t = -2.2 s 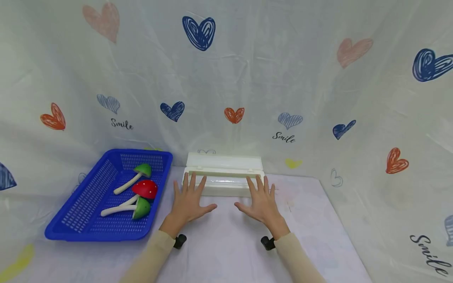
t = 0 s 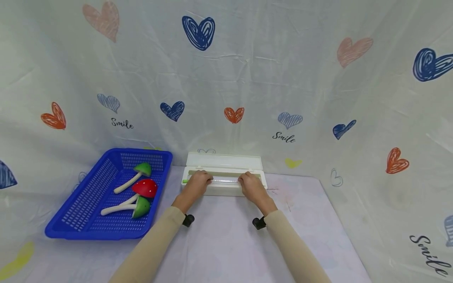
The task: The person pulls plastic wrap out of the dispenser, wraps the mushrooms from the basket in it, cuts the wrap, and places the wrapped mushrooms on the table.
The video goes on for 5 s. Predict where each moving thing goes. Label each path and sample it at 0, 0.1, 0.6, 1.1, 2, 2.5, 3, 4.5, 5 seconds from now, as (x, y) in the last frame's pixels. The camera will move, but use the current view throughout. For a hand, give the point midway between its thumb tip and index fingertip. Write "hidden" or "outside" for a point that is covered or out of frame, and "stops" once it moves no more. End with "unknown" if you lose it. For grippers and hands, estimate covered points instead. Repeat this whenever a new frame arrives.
clear plastic wrap sheet: (225, 180) (225, 180) (225, 181) (226, 180) (229, 179) (229, 179) (231, 179) (232, 185) (228, 210)
left hand: (209, 182) (209, 181) (207, 181) (205, 181) (208, 176) (208, 175) (208, 175) (209, 190) (207, 231)
right hand: (237, 181) (238, 181) (238, 186) (241, 182) (245, 177) (247, 176) (249, 176) (258, 189) (251, 229)

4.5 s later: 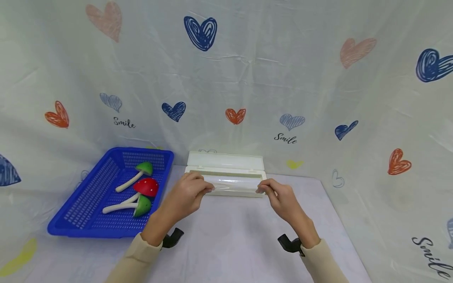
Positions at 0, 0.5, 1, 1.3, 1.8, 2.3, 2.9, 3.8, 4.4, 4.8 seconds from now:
clear plastic wrap sheet: (232, 186) (229, 211) (226, 214) (226, 214) (226, 215) (227, 215) (228, 218) (222, 221) stops
left hand: (209, 190) (207, 231) (203, 240) (198, 243) (193, 243) (192, 244) (187, 249) (182, 224) (144, 186) (130, 194)
right hand: (258, 190) (251, 230) (244, 235) (253, 231) (254, 235) (259, 247) (268, 250) (249, 231) stops

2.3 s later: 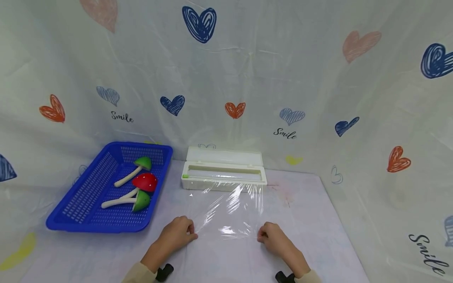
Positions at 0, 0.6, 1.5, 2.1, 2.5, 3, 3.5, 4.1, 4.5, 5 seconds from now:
green-capped toy mushroom: (132, 200) (132, 200) (132, 200) (132, 200) (132, 200) (133, 201) (133, 200) (125, 199) (134, 184) (163, 173)
left hand: (191, 239) (186, 244) (181, 221) (142, 182) (128, 190) (127, 200) (129, 201) (120, 201) (131, 187) (160, 175)
right hand: (257, 243) (266, 246) (248, 227) stops

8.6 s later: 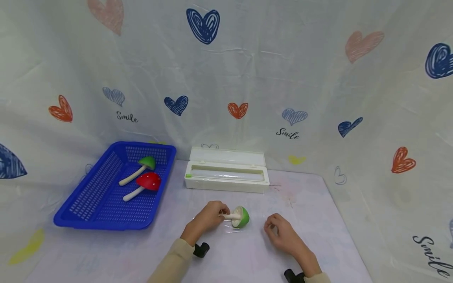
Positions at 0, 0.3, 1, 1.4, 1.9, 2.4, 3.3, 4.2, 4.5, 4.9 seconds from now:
clear plastic wrap sheet: (229, 212) (229, 212) (226, 210) (226, 210) (224, 211) (221, 212) (217, 213) (223, 206) stops
left hand: (224, 218) (225, 219) (225, 220) (225, 218) (217, 217) (197, 232) (188, 233) (208, 201) (206, 205) (208, 219)
right hand: (264, 231) (259, 219) (242, 208) (238, 213) (236, 213) (236, 212) (235, 212) (235, 212) (234, 211) (238, 204)

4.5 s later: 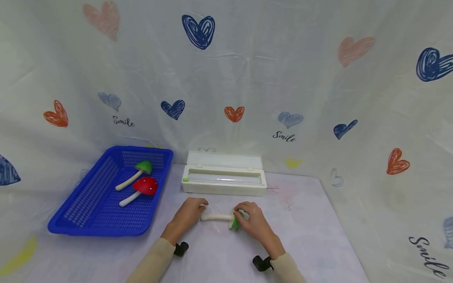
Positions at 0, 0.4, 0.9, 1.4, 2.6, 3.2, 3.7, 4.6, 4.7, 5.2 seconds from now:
green-capped toy mushroom: (224, 217) (223, 216) (224, 207) (221, 194) (230, 181) (233, 177) (236, 174) (234, 192) (232, 198) (232, 213)
clear plastic wrap sheet: (221, 210) (219, 210) (220, 201) (217, 190) (223, 179) (227, 176) (229, 170) (226, 189) (224, 194) (226, 207)
left hand: (204, 209) (205, 222) (202, 209) (204, 195) (209, 185) (211, 180) (212, 178) (209, 193) (208, 200) (206, 214)
right hand: (231, 215) (235, 207) (239, 210) (232, 198) (239, 183) (242, 179) (245, 175) (245, 196) (244, 202) (238, 214)

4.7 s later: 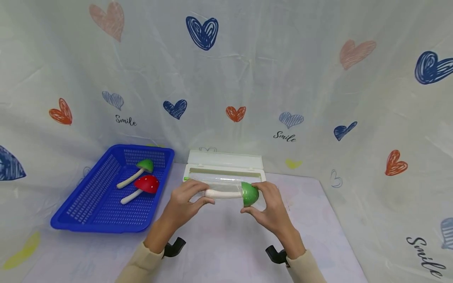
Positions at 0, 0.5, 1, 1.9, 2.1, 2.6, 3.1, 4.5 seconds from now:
green-capped toy mushroom: (234, 194) (233, 210) (225, 202) (221, 194) stops
clear plastic wrap sheet: hidden (230, 202) (222, 196) (202, 187) stops
left hand: (210, 198) (207, 212) (207, 206) (187, 181) stops
right hand: (244, 201) (238, 213) (233, 202) (226, 191) (220, 185) (197, 177) (184, 178) (191, 180)

